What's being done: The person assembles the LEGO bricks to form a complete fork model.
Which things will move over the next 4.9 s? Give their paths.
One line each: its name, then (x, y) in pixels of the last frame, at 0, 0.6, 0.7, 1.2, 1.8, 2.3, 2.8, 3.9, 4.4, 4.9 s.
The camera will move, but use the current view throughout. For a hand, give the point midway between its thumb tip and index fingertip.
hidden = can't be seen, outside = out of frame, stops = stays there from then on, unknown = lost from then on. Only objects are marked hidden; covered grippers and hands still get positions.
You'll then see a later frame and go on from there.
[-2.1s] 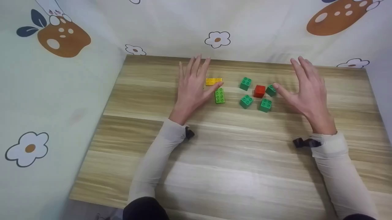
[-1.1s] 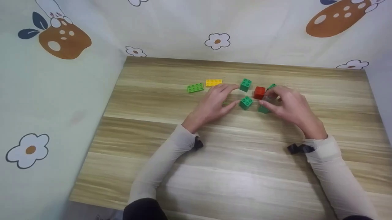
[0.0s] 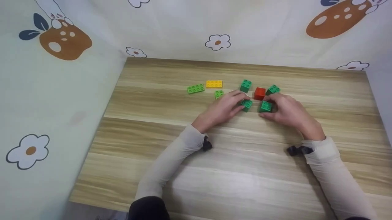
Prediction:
dark green square brick: (266, 107) (267, 105) (267, 104) (267, 102) (264, 99) (257, 102) (251, 103) (249, 102) stops
right hand: (260, 110) (261, 108) (261, 108) (260, 106) (258, 103) (251, 107) (247, 105) stops

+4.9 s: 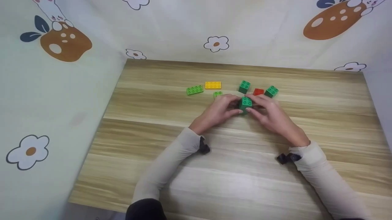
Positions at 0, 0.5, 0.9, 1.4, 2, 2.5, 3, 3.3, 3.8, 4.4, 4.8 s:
dark green square brick: (243, 110) (243, 110) (243, 110) (244, 110) (244, 110) (244, 110) (244, 111) (244, 111) (242, 102) (232, 89) (231, 87)
dark green square brick: (246, 103) (246, 103) (245, 102) (245, 102) (245, 103) (245, 102) (245, 102) (246, 103) (246, 95) (237, 83) (234, 78)
left hand: (241, 108) (241, 108) (241, 109) (241, 109) (240, 109) (240, 109) (240, 109) (240, 109) (231, 100) (212, 90) (206, 89)
right hand: (243, 105) (243, 104) (243, 104) (243, 104) (243, 104) (242, 105) (243, 106) (243, 106) (243, 99) (236, 86) (232, 82)

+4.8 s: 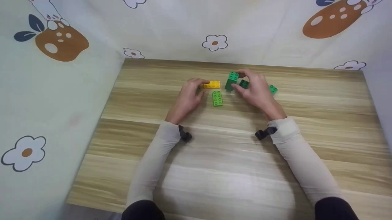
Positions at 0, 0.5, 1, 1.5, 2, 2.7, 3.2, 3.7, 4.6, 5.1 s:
lime green flat brick: (195, 89) (195, 89) (195, 89) (195, 89) (195, 89) (195, 89) (202, 96) (218, 107) (228, 113) (227, 113)
lime green flat brick: (217, 98) (217, 98) (217, 98) (217, 98) (217, 98) (217, 98) (223, 103) (233, 110) (243, 114) (243, 114)
left hand: (205, 88) (201, 89) (201, 90) (201, 90) (199, 89) (197, 90) (204, 98) (221, 109) (232, 115) (233, 116)
right hand: (231, 81) (230, 80) (229, 79) (227, 79) (216, 95) (213, 102) (222, 106) (234, 114) (242, 117) (242, 116)

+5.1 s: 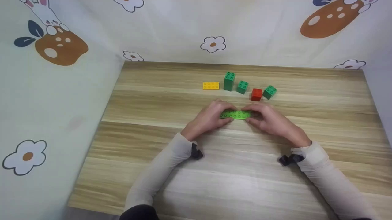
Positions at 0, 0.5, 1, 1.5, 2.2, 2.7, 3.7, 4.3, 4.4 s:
dark green square brick: (269, 92) (269, 92) (269, 92) (270, 92) (270, 88) (261, 92) (248, 111) stops
left hand: (233, 117) (233, 117) (227, 116) (216, 116) stops
right hand: (242, 117) (256, 99) (271, 87) (270, 91) (269, 89) (261, 94) (247, 114) stops

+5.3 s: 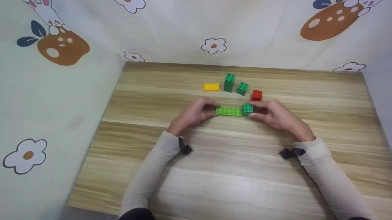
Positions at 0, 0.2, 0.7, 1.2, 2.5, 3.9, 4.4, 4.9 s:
red square brick: (257, 95) (257, 95) (257, 95) (256, 96) (256, 96) (236, 102) (235, 108) (235, 108)
right hand: (245, 112) (245, 113) (246, 111) (256, 98) (257, 98) (233, 103) (232, 109) (232, 110)

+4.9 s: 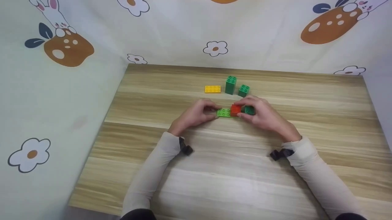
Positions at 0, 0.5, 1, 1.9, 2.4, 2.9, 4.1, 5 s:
right hand: (233, 112) (234, 112) (233, 112) (233, 113) (232, 113) (236, 103) (242, 92) (243, 95)

